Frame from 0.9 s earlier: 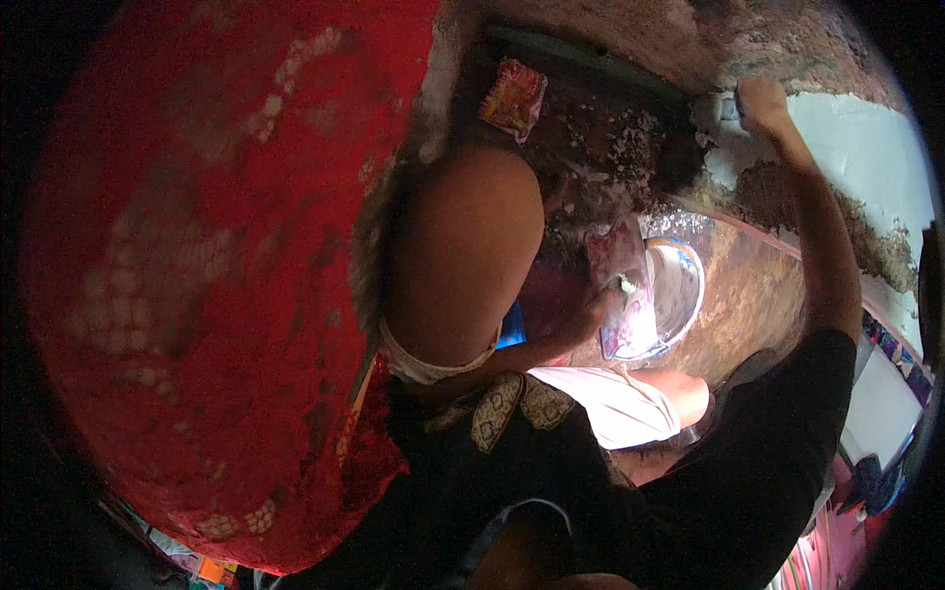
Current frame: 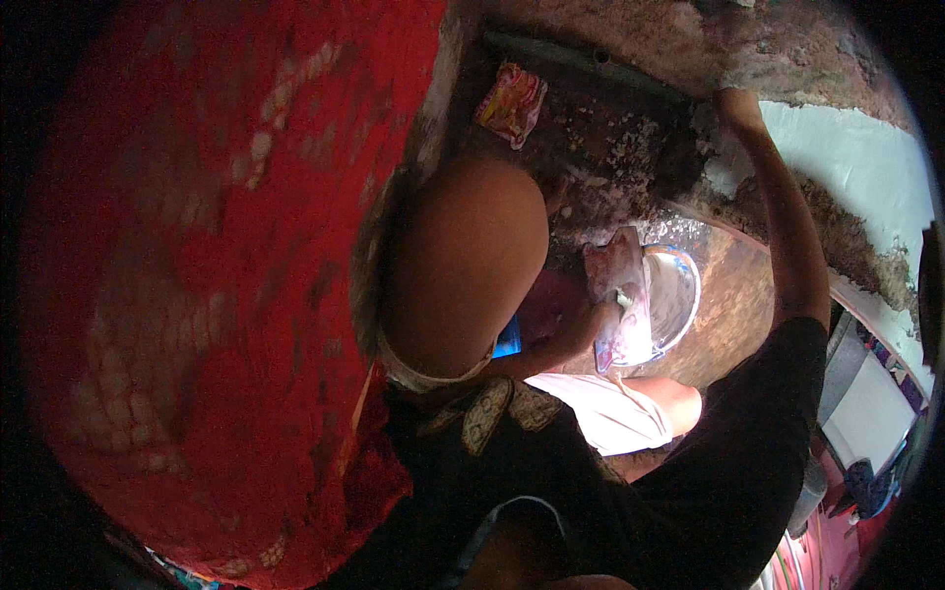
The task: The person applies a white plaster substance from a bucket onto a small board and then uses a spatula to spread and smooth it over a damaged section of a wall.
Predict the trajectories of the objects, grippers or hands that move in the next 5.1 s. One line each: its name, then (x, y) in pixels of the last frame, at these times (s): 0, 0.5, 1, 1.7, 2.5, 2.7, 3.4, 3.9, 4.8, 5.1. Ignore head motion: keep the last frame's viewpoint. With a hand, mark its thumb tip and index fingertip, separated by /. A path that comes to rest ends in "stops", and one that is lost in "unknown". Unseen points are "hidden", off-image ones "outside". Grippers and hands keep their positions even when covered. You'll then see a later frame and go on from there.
plaster-smeared red and white board: hidden hidden hidden (663, 335) (684, 374) (675, 367) (669, 359) (683, 344) (676, 324) (687, 355)
green-handled metal spatula: hidden hidden (745, 125) (720, 360) (709, 398) (697, 399) (681, 392) (691, 406) (678, 400) (699, 386)
right hand: (706, 94)/(710, 82) (712, 97)/(714, 89) (770, 135)/(766, 116) (716, 392)/(732, 375) (696, 413)/(712, 404) (687, 413)/(702, 406) (671, 411)/(685, 403) (672, 426)/(681, 412) (671, 421)/(663, 411) (681, 407)/(693, 398)

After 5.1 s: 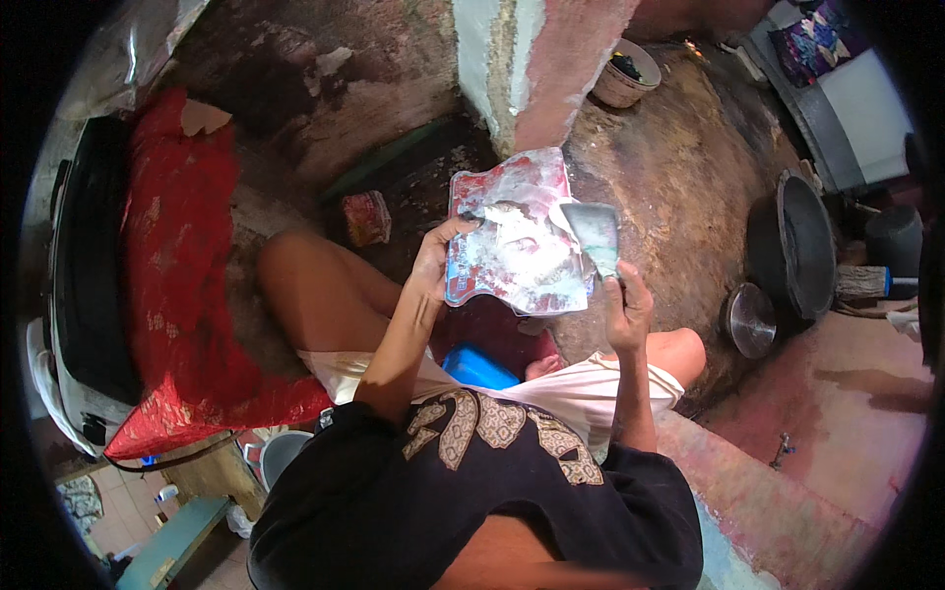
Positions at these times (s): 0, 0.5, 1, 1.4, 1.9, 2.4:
plaster-smeared red and white board: (517, 233) (513, 279) (518, 299) (511, 306) (490, 307) (495, 309)
green-handled metal spatula: (601, 251) (589, 257) (458, 252) (445, 276) (419, 276) (423, 277)
left hand: (459, 226)/(487, 217) (474, 287)/(498, 286) (496, 336)/(513, 329) (500, 349)/(507, 337) (471, 345)/(481, 335) (478, 347)/(479, 334)
right hand: (609, 283)/(611, 265) (583, 293)/(577, 281) (523, 233)/(517, 235) (481, 143)/(478, 142) (490, 127)/(485, 134) (491, 132)/(490, 135)

